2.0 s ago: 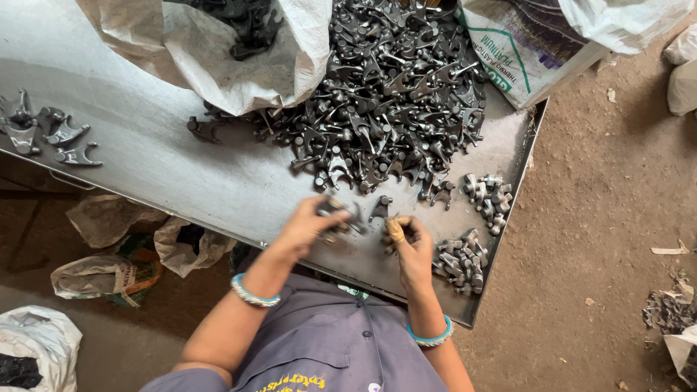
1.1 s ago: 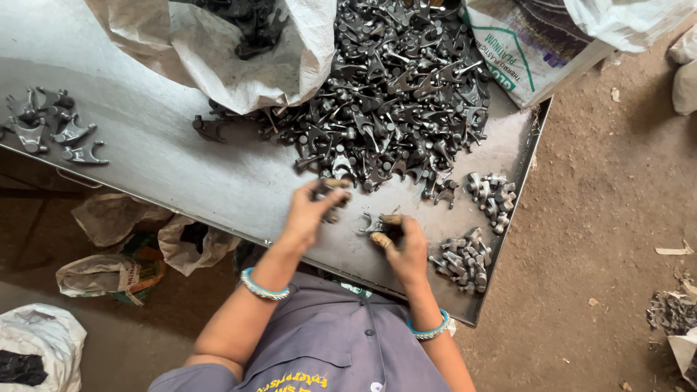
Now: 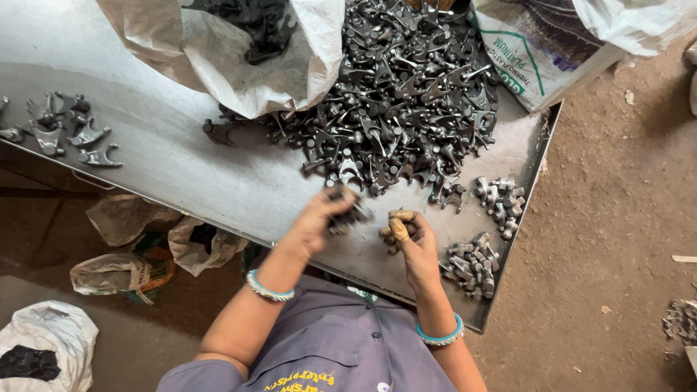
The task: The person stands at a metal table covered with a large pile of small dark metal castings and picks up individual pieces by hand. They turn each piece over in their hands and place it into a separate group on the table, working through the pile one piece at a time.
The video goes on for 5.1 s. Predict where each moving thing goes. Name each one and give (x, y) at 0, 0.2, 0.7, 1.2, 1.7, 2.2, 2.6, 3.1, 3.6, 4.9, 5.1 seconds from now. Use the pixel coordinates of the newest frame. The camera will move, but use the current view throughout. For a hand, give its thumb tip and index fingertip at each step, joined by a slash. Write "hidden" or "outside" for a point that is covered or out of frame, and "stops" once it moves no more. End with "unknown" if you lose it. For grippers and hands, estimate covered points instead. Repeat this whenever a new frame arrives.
handful of dark metal fork castings: (345, 213) (262, 123) hidden hidden hidden hidden hidden hidden hidden hidden hidden
dark metal fork casting: hidden hidden hidden (396, 222) (407, 224) (409, 230) (399, 234) (228, 198) (148, 159) stops
handful of dark metal fork castings: hidden hidden hidden hidden hidden hidden hidden hidden hidden (360, 226) (332, 202)
left hand: (354, 197)/(354, 193) (261, 105)/(257, 100) (311, 129)/(299, 116) (337, 196)/(329, 158) (362, 216)/(351, 177) (399, 231)/(399, 219) (388, 229)/(387, 222) (224, 191)/(223, 180) (266, 173)/(265, 163) (352, 200)/(369, 212) (353, 191)/(349, 187)
right hand: (396, 224)/(393, 218) (374, 209)/(389, 190) (356, 182)/(370, 163) (389, 236)/(404, 213) (414, 231)/(426, 218) (422, 234)/(418, 225) (415, 243)/(415, 229) (413, 244)/(414, 224) (415, 245)/(428, 223) (371, 242)/(380, 221) (363, 216)/(367, 194)

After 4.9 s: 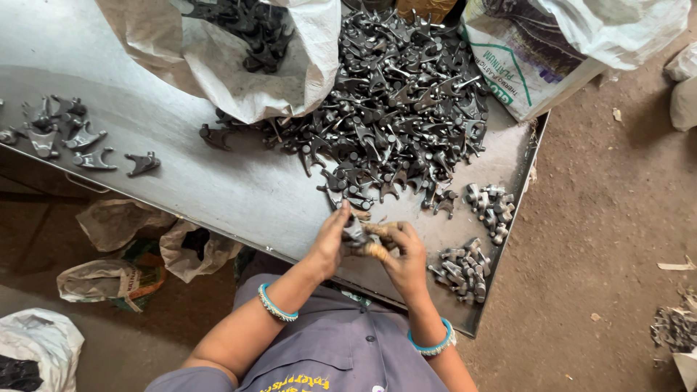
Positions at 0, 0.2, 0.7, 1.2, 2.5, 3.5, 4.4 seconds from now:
handful of dark metal fork castings: (354, 232) (327, 208) (336, 205) (368, 223) (363, 231) (349, 252) (334, 220)
dark metal fork casting: hidden (373, 202) (399, 238) (415, 241) hidden hidden hidden
left hand: (346, 206)/(363, 218) (348, 197)/(343, 193) (350, 224)/(334, 177) (383, 243)/(369, 213) (364, 215)/(374, 227) (366, 237)/(368, 240) (327, 195)/(342, 202)
right hand: (365, 248)/(374, 227) (357, 222)/(361, 201) (390, 247)/(404, 241) (433, 233)/(421, 238) (421, 239)/(418, 226) (427, 237)/(426, 223) (374, 222)/(394, 217)

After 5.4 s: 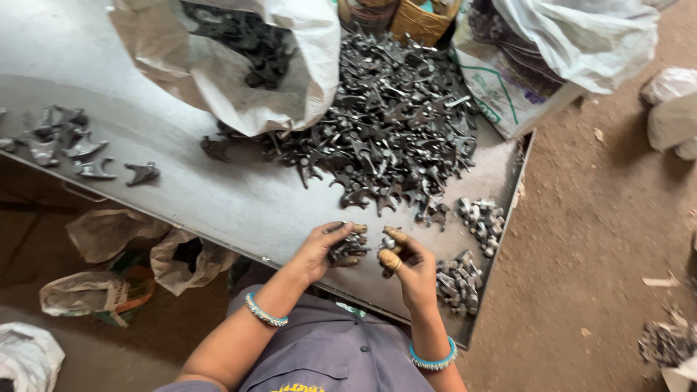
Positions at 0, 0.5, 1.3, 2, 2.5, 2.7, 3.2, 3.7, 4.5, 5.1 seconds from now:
handful of dark metal fork castings: (348, 246) (299, 165) hidden hidden hidden hidden hidden hidden hidden hidden
small cluster of metal fork castings: hidden hidden (277, 143) (371, 223) (373, 232) (369, 234) (371, 225) stops
dark metal fork casting: hidden hidden hidden hidden hidden hidden (381, 252) (371, 242) (344, 282) (346, 269)
left hand: (349, 224)/(359, 228) (283, 149)/(296, 145) (250, 159)/(231, 104) (365, 245)/(365, 201) (352, 233)/(350, 205) (355, 233)/(357, 213) (372, 247)/(372, 238) (364, 232)/(362, 234) (354, 205)/(357, 208) (353, 282)/(350, 261)
right hand: (382, 255)/(387, 233) (355, 237)/(366, 212) (283, 179)/(287, 139) (393, 227)/(389, 217) (388, 251)/(381, 225) (380, 249)/(388, 230) (403, 252)/(395, 234) (396, 248)/(397, 238) (414, 260)/(417, 232) (410, 253)/(413, 235)

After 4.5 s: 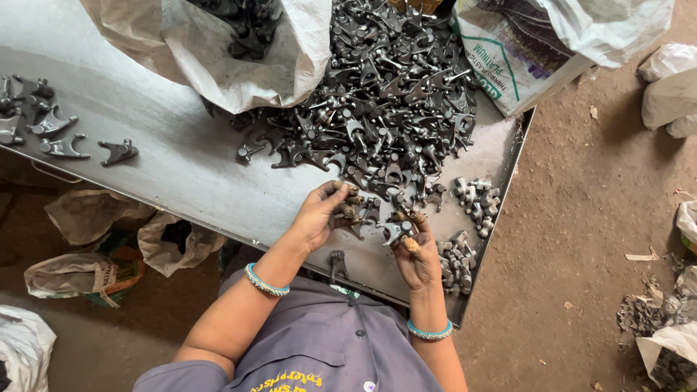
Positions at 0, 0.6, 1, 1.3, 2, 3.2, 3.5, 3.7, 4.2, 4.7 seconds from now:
dark metal fork casting: (338, 262) (339, 250) (340, 242) hidden hidden hidden hidden hidden hidden hidden
handful of dark metal fork castings: hidden hidden (356, 244) (342, 237) (354, 240) (326, 222) (332, 224) (332, 223) (328, 224) (336, 228)
dark metal fork casting: hidden hidden hidden (404, 200) (392, 236) hidden hidden hidden hidden hidden
dark metal fork casting: hidden hidden hidden hidden hidden (409, 235) (382, 256) (382, 255) (380, 256) (382, 241)
left hand: (347, 185)/(351, 188) (346, 262)/(343, 241) (348, 215)/(361, 221) (356, 232)/(359, 227) (370, 227)/(367, 233) (334, 200)/(339, 206) (341, 199)/(343, 205) (340, 199)/(342, 204) (338, 202)/(341, 207) (351, 215)/(356, 212)
right hand: (408, 240)/(411, 212) (405, 233)/(407, 215) (387, 244)/(384, 225) (392, 207)/(407, 192) (403, 246)/(410, 221) (399, 226)/(405, 221) (401, 258)/(407, 250) (381, 262)/(387, 244) (384, 271)/(397, 242) (384, 253)/(402, 235)

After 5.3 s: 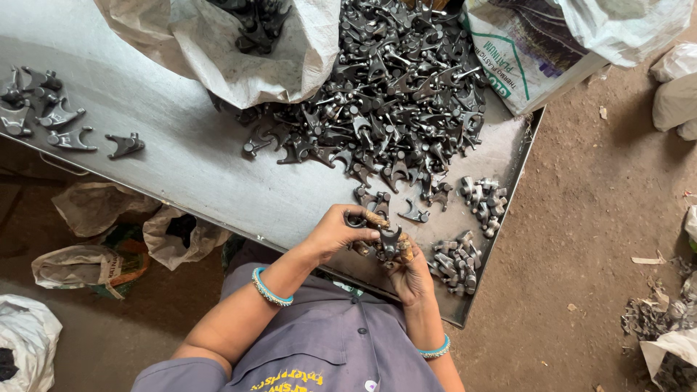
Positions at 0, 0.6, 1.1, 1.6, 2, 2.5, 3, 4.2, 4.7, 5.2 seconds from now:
handful of dark metal fork castings: (356, 229) (352, 229) (283, 204) (198, 174) (351, 221) (356, 231) (204, 176) (359, 235) (351, 232) (357, 252)
dark metal fork casting: (389, 242) (386, 242) (312, 190) (73, 95) stops
dark metal fork casting: (414, 212) (414, 212) (414, 215) (411, 223) (393, 227) (386, 233) (201, 136) hidden hidden hidden
dark metal fork casting: hidden hidden hidden hidden hidden hidden (380, 196) (390, 235) stops
left hand: (377, 234)/(382, 223) (373, 232)/(373, 227) (297, 191)/(296, 186) (183, 144)/(184, 139) (370, 223)/(373, 207) (376, 229)/(373, 225) (190, 149)/(195, 151) (379, 233)/(375, 231) (370, 237)/(373, 220) (372, 231)/(372, 240)
right hand: (401, 242)/(396, 230) (406, 241)/(396, 233) (408, 233)/(426, 222) (402, 231)/(427, 222) (404, 239)/(406, 225) (402, 238)/(395, 227) (381, 211)/(383, 198) (408, 234)/(396, 226) (387, 248)/(401, 229) (389, 252)/(399, 219)

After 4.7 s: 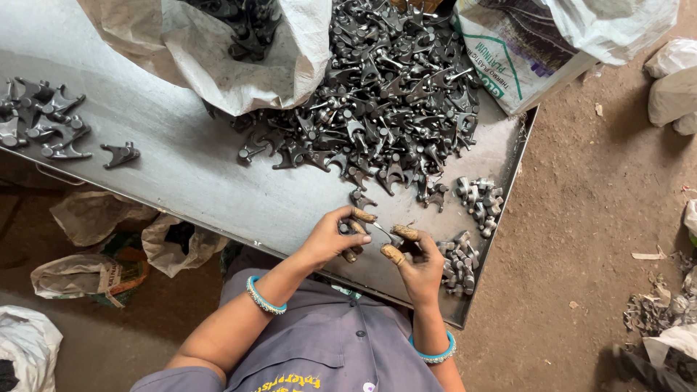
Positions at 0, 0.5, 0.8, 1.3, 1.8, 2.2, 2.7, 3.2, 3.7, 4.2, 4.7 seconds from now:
handful of dark metal fork castings: (348, 234) (355, 254) (353, 261) (354, 263) (308, 215) (225, 16) hidden hidden hidden hidden hidden
dark metal fork casting: (388, 235) (384, 239) (383, 244) (379, 237) (326, 197) hidden hidden hidden hidden hidden hidden
dark metal fork casting: hidden (360, 218) (360, 218) (360, 218) (360, 218) (354, 230) (377, 233) (373, 237) (373, 235) (368, 231) (132, 133)
left hand: (368, 239)/(371, 222) (369, 234)/(370, 242) (369, 235)/(374, 247) (368, 233)/(371, 252) (317, 187)/(325, 201) outside (356, 211)/(355, 186) (358, 233)/(357, 230) (361, 224)/(360, 230) (357, 218)/(356, 231) (137, 136)/(132, 141)
right hand: (385, 250)/(399, 230) (386, 254)/(396, 221) (390, 251)/(392, 225) (392, 249)/(396, 231) (359, 247)/(369, 221) (346, 244)/(353, 221) (360, 245)/(376, 222) (377, 246)/(386, 222) (389, 244)/(391, 225) (382, 244)/(383, 230) (346, 211)/(355, 187)

